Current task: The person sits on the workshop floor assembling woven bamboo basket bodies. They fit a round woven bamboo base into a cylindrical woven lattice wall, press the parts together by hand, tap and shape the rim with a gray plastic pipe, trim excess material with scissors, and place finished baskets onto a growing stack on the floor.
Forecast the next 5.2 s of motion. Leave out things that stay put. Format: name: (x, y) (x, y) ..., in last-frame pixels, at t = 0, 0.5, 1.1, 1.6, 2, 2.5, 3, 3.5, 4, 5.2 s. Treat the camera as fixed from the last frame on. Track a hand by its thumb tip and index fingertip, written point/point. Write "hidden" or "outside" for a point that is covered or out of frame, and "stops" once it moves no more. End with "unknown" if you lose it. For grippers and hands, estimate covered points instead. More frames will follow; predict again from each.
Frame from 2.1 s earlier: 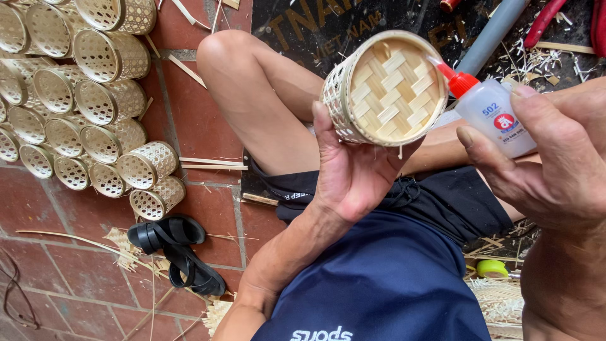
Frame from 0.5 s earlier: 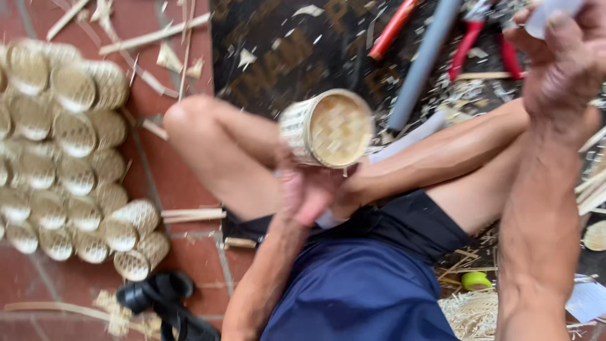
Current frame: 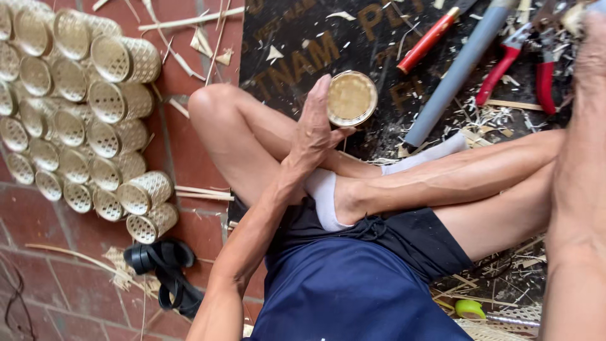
woven bamboo basket with round base: (351, 99) (355, 96) (358, 126) (359, 130) (360, 129) (313, 77) (125, 218) (157, 146) (141, 212) (157, 163)
left hand: (349, 127)/(325, 76) (339, 88)/(332, 67) (351, 109)/(352, 100) (343, 128)/(338, 114) (342, 135)/(337, 120) (284, 103)/(279, 81) (132, 232)/(119, 220) (146, 149)/(144, 140) (134, 215)/(132, 211) (125, 196)/(124, 193)

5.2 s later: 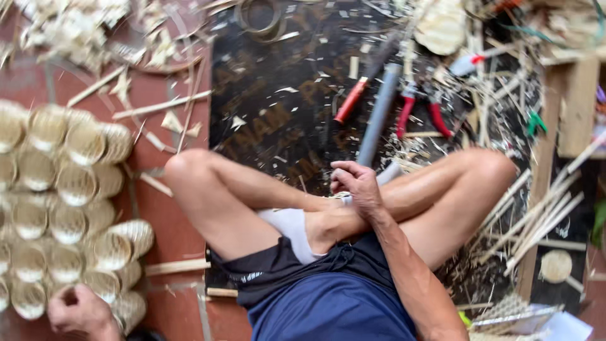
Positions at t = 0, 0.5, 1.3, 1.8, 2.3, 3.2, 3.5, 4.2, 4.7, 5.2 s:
woven bamboo lattice strip: hidden hidden hidden hidden outside (234, 163) (208, 166) (368, 147) (412, 155) (406, 167)
left hand: (84, 288)/(83, 284) (295, 172)/(296, 167) (293, 167)/(295, 161) (309, 171)/(309, 165) (312, 170)/(311, 164) (295, 159)/(306, 153) (267, 159)/(277, 152) (419, 177)/(430, 183) (465, 196)/(473, 204) (472, 216)/(475, 216)
right hand: (339, 172)/(335, 166) (555, 275)/(555, 269) outside (487, 326)/(490, 329) (535, 315)/(543, 314) (340, 152)/(336, 152) (496, 141)/(497, 132) (430, 266)/(463, 248) (446, 281)/(462, 252) (451, 272)/(461, 249)

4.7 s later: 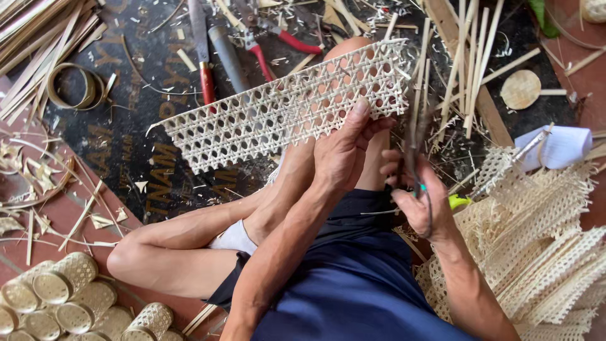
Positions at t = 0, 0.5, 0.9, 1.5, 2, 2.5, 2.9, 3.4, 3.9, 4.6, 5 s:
woven bamboo lattice strip: (284, 106) (286, 122) (294, 129) (289, 149) (307, 139) (236, 133) (261, 241) (231, 253) (231, 278) (219, 251) (209, 258)
dark metal scissors: (415, 156) (414, 154) (414, 154) (414, 153) (429, 140) hidden hidden hidden hidden hidden hidden
left hand: (357, 107)/(373, 106) (371, 123)/(383, 116) (374, 127)/(392, 129) (383, 143)/(391, 135) (380, 151)/(384, 138) (300, 144)/(306, 137) (222, 205)/(213, 190) (200, 241)/(190, 229) (199, 250)/(189, 239) (198, 284)/(177, 282) (215, 280)/(219, 272)
right hand: (400, 190)/(397, 155) (393, 183)/(393, 154) (391, 185)/(391, 164) (394, 181)/(396, 165) (411, 166)/(413, 141) (428, 168)/(447, 152) (272, 244)/(249, 240) (284, 271)/(257, 270) (262, 274)/(248, 268) (244, 230)/(241, 227) (230, 250)/(231, 245)

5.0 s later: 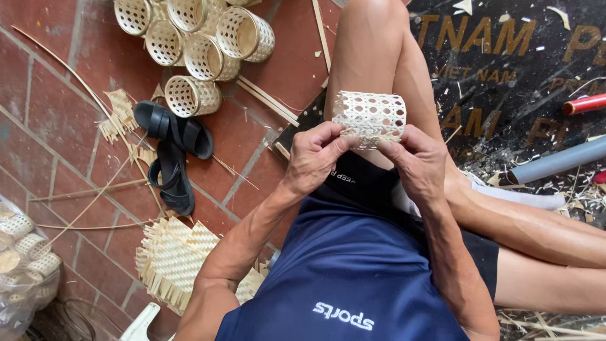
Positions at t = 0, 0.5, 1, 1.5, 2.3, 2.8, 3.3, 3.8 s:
woven bamboo lattice strip: (369, 119) (386, 114) (391, 86) (360, 92) (331, 82) (337, 87) (337, 87) (336, 98)
left hand: (353, 138)/(355, 135) (369, 147)/(369, 137) (369, 124)/(357, 97) (354, 123)/(352, 49) (333, 78)/(308, 36) (338, 80)/(313, 37) (353, 125)/(317, 49) (345, 135)/(319, 62)
right hand: (383, 144)/(383, 141) (398, 147)/(387, 140) (398, 118)/(388, 109) (362, 117)/(360, 116) (327, 123)/(357, 58) (329, 129)/(364, 67) (333, 118)/(359, 72) (395, 105)/(417, 63)

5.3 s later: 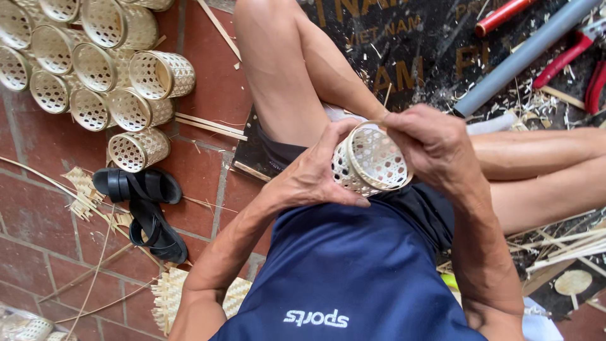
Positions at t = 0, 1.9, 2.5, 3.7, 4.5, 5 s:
woven bamboo lattice strip: (369, 159) (297, 30) (376, 40) (400, 68) (406, 48) (409, 52)
thin bamboo ring: (381, 156) (289, 16) (368, 17) (404, 51) (406, 48) (409, 52)
thin bamboo ring: hidden outside (385, 61) (399, 78) hidden hidden
left hand: (366, 205)/(364, 116) (265, 30)/(285, 20) (338, 31)/(379, 21) (399, 47)/(404, 56) (405, 28)/(391, 30) (392, 26)/(393, 20)
right hand: (389, 128)/(386, 116) outside (416, 69)/(414, 54) (423, 95)/(447, 63) (435, 41)/(436, 29) (432, 50)/(436, 34)

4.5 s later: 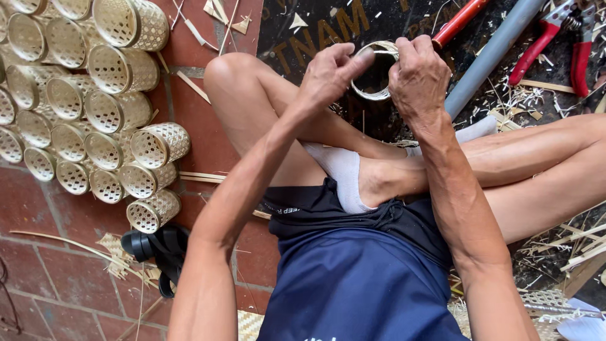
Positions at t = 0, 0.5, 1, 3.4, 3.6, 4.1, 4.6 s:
woven bamboo lattice strip: (375, 71) (380, 74) (381, 79) (387, 75) (387, 78) (390, 76) (392, 79)
thin bamboo ring: (375, 71) (380, 74) (381, 79) (387, 75) (387, 78) (390, 76) (392, 79)
left hand: (368, 56)/(358, 57) (358, 54)/(357, 48) (370, 46)/(367, 48) (374, 43)/(387, 27) (374, 45)/(386, 32) (373, 51)/(382, 40) (376, 41)/(379, 45)
right hand: (401, 59)/(399, 49) (401, 67)/(402, 52) (403, 60)/(406, 52) (390, 54)/(393, 56) (391, 53)/(392, 51) (394, 80)/(406, 64) (384, 97)/(392, 76)

